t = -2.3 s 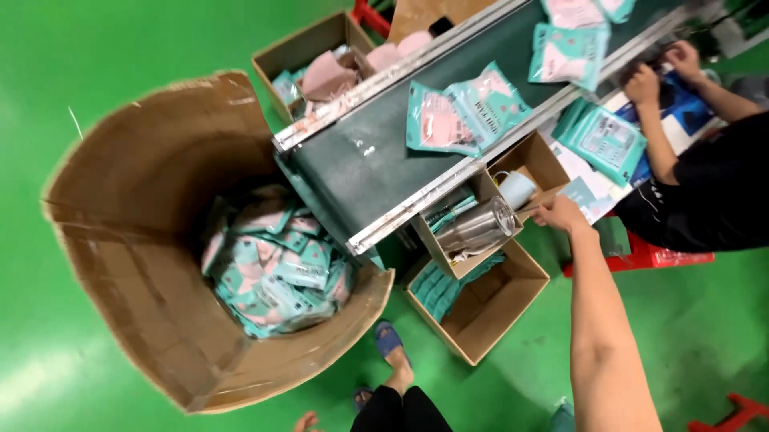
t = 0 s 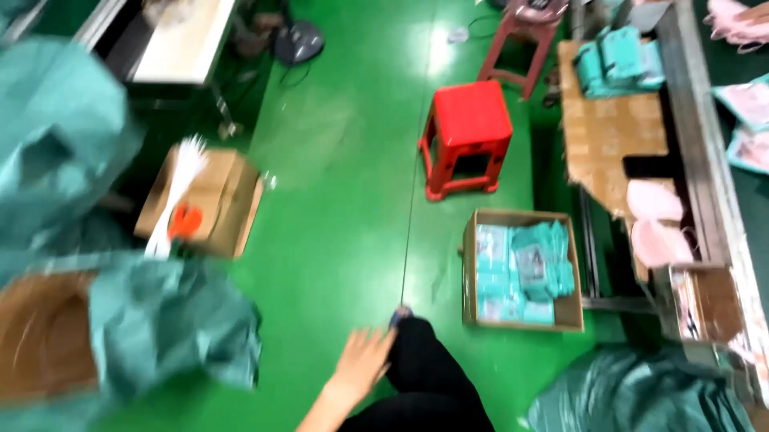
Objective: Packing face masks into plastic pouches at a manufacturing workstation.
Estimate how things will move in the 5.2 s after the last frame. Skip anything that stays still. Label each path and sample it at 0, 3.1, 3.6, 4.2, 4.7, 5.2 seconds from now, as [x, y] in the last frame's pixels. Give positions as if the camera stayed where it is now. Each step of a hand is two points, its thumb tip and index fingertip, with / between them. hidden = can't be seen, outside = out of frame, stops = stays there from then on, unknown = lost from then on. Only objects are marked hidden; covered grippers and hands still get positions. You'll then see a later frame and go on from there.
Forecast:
stack of pink masks: hidden outside outside outside outside [439, 23]

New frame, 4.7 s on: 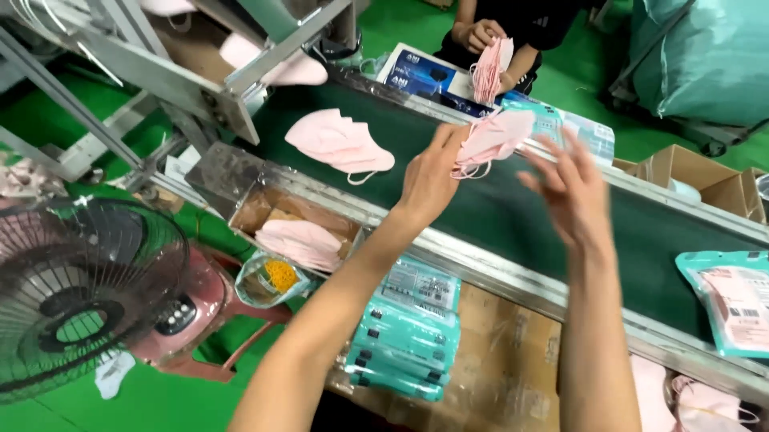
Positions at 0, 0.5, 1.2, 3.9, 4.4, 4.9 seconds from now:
stack of pink masks: [494, 138] [506, 196] [511, 208] hidden hidden hidden
single pink mask: hidden hidden hidden [541, 143] [586, 127] [664, 423]
left hand: [456, 164]/[471, 130] [483, 222]/[468, 167] [488, 235]/[481, 177] unknown
right hand: [548, 163]/[562, 129] [512, 211]/[561, 150] [497, 234]/[514, 189] [521, 161]/[527, 158] [570, 149]/[571, 147] outside

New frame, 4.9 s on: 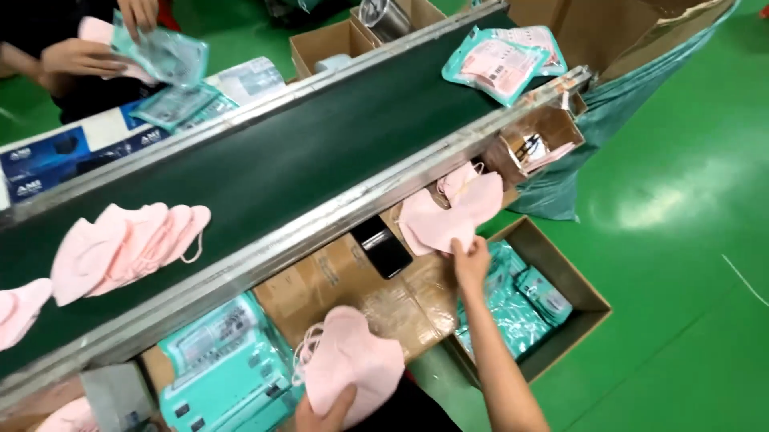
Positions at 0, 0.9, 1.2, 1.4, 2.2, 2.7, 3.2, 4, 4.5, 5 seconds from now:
stack of pink masks: hidden [359, 306] [363, 284] [423, 226] outside outside [339, 323] [379, 288] [268, 373] [309, 375]
single pink mask: [457, 218] [458, 194] stops
teal plastic pouch: hidden hidden hidden hidden hidden hidden [213, 363] [213, 363] [205, 365] [231, 338]
right hand: [452, 240]/[461, 236] [366, 336]/[361, 267] [384, 275]/[385, 267] [427, 233]/[427, 242] outside [64, 408]/[70, 399] [363, 347]/[356, 297] [391, 282]/[386, 274] [274, 346]/[274, 330] [300, 350]/[306, 330]

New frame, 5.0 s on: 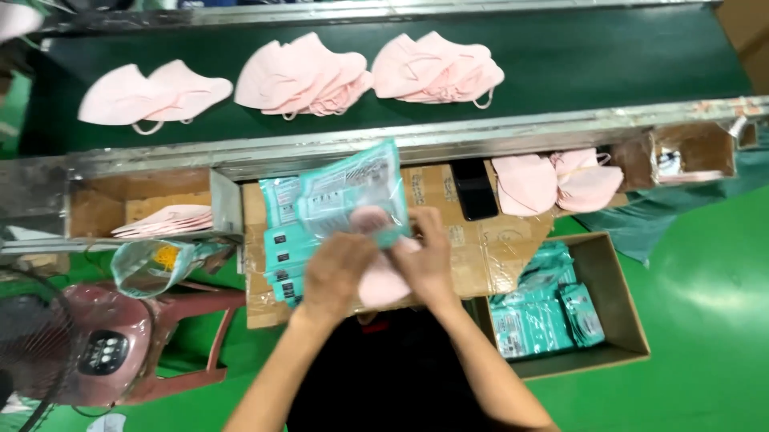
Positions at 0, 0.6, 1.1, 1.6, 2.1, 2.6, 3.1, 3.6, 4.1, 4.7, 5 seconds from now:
stack of pink masks: [384, 262] [370, 230] [376, 251] [384, 312] [371, 318] [391, 279] [407, 245] [421, 216] [592, 26] stops
teal plastic pouch: [352, 194] [311, 212] [380, 253] [387, 304] [371, 311] [354, 331] [390, 344] [429, 208] [592, 28] stops
stack of pink masks: [303, 77] [303, 77] [303, 77] [303, 77] [303, 77] [303, 77] [303, 77] [303, 77] [355, 83] [448, 242] [452, 244]
left hand: [359, 249]/[361, 239] [350, 266]/[332, 249] [433, 359]/[432, 337] [340, 302]/[338, 283] [330, 300]/[331, 288] [321, 345]/[317, 337] [330, 372]/[323, 362] [350, 178]/[334, 150] [362, 97]/[367, 87] [446, 269]/[415, 200] [449, 264]/[424, 206]
right hand: [387, 238]/[399, 225] [387, 249]/[395, 222] [422, 274]/[423, 263] [448, 269]/[448, 262] [409, 285]/[413, 290] [370, 339]/[376, 330] [375, 362]/[377, 350] [439, 227]/[442, 208] [468, 181]/[475, 151] [449, 255]/[477, 200] [441, 264]/[468, 206]

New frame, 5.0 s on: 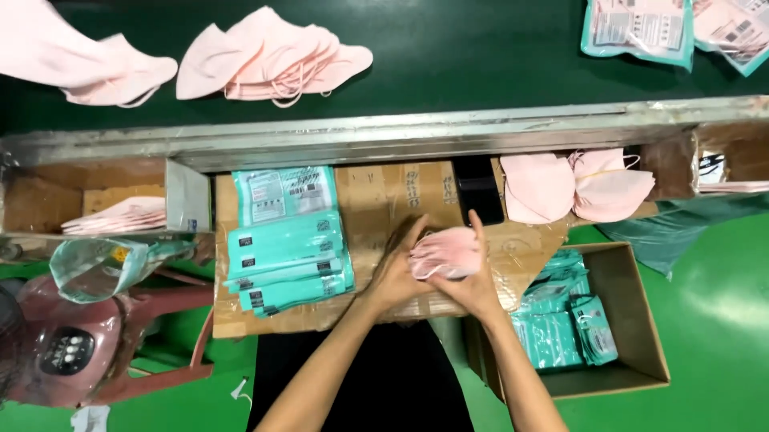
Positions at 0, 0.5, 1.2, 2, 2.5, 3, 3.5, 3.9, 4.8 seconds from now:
stack of pink masks: [446, 254] [451, 222] [327, 225] [383, 260] [359, 187] [333, 235] [293, 310] [314, 277] hidden
teal plastic pouch: [286, 206] [286, 206] [267, 201] [337, 180] [342, 190] [325, 265] [299, 293] [314, 261] [648, 8]
stack of pink masks: [274, 58] [274, 58] [274, 58] [274, 58] [274, 58] [274, 58] [274, 58] [274, 58] [422, 57]
left hand: [443, 275]/[420, 210] [338, 252]/[339, 235] [306, 224]/[310, 210] [334, 233]/[322, 209] [368, 254]/[368, 245] [311, 264]/[294, 223] [257, 270]/[257, 251] [279, 256]/[278, 247] [444, 74]/[453, 52]
right hand: [432, 275]/[467, 213] [477, 223]/[472, 209] [349, 204]/[356, 189] [392, 236]/[408, 208] [400, 234]/[390, 227] [369, 276]/[378, 260] [402, 255]/[401, 251] [375, 253]/[379, 253] [517, 144]/[528, 119]

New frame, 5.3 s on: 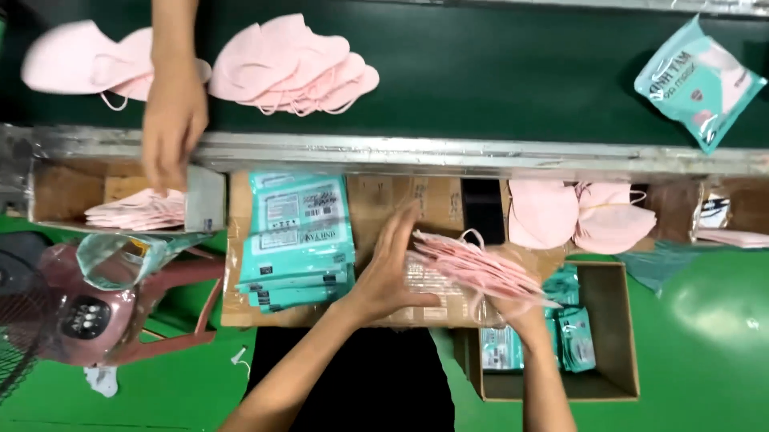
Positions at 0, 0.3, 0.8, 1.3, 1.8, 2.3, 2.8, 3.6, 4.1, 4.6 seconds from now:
stack of pink masks: [481, 270] [436, 270] [442, 266] [397, 258] [338, 291] [358, 305] [366, 274] [361, 293] [371, 323] [372, 318]
teal plastic pouch: [299, 214] [299, 214] [299, 214] [284, 241] [280, 243] [329, 232] [315, 232] [351, 300] [365, 315] [367, 308]
left hand: [442, 299]/[424, 214] [433, 306]/[411, 229] [426, 279]/[413, 236] [299, 283]/[301, 274] [297, 277]/[298, 265] [247, 265]/[237, 240] [342, 286]/[327, 266] [322, 310]/[323, 292] [313, 302]/[316, 285] [346, 295]/[347, 286]
right hand: [470, 283]/[480, 249] [438, 295]/[468, 240] [442, 285]/[434, 267] [424, 256]/[419, 240] [347, 275]/[351, 261] [368, 280]/[372, 266] [379, 274]/[411, 248] [399, 303]/[408, 276] [422, 279]/[424, 279] [400, 294]/[404, 293]

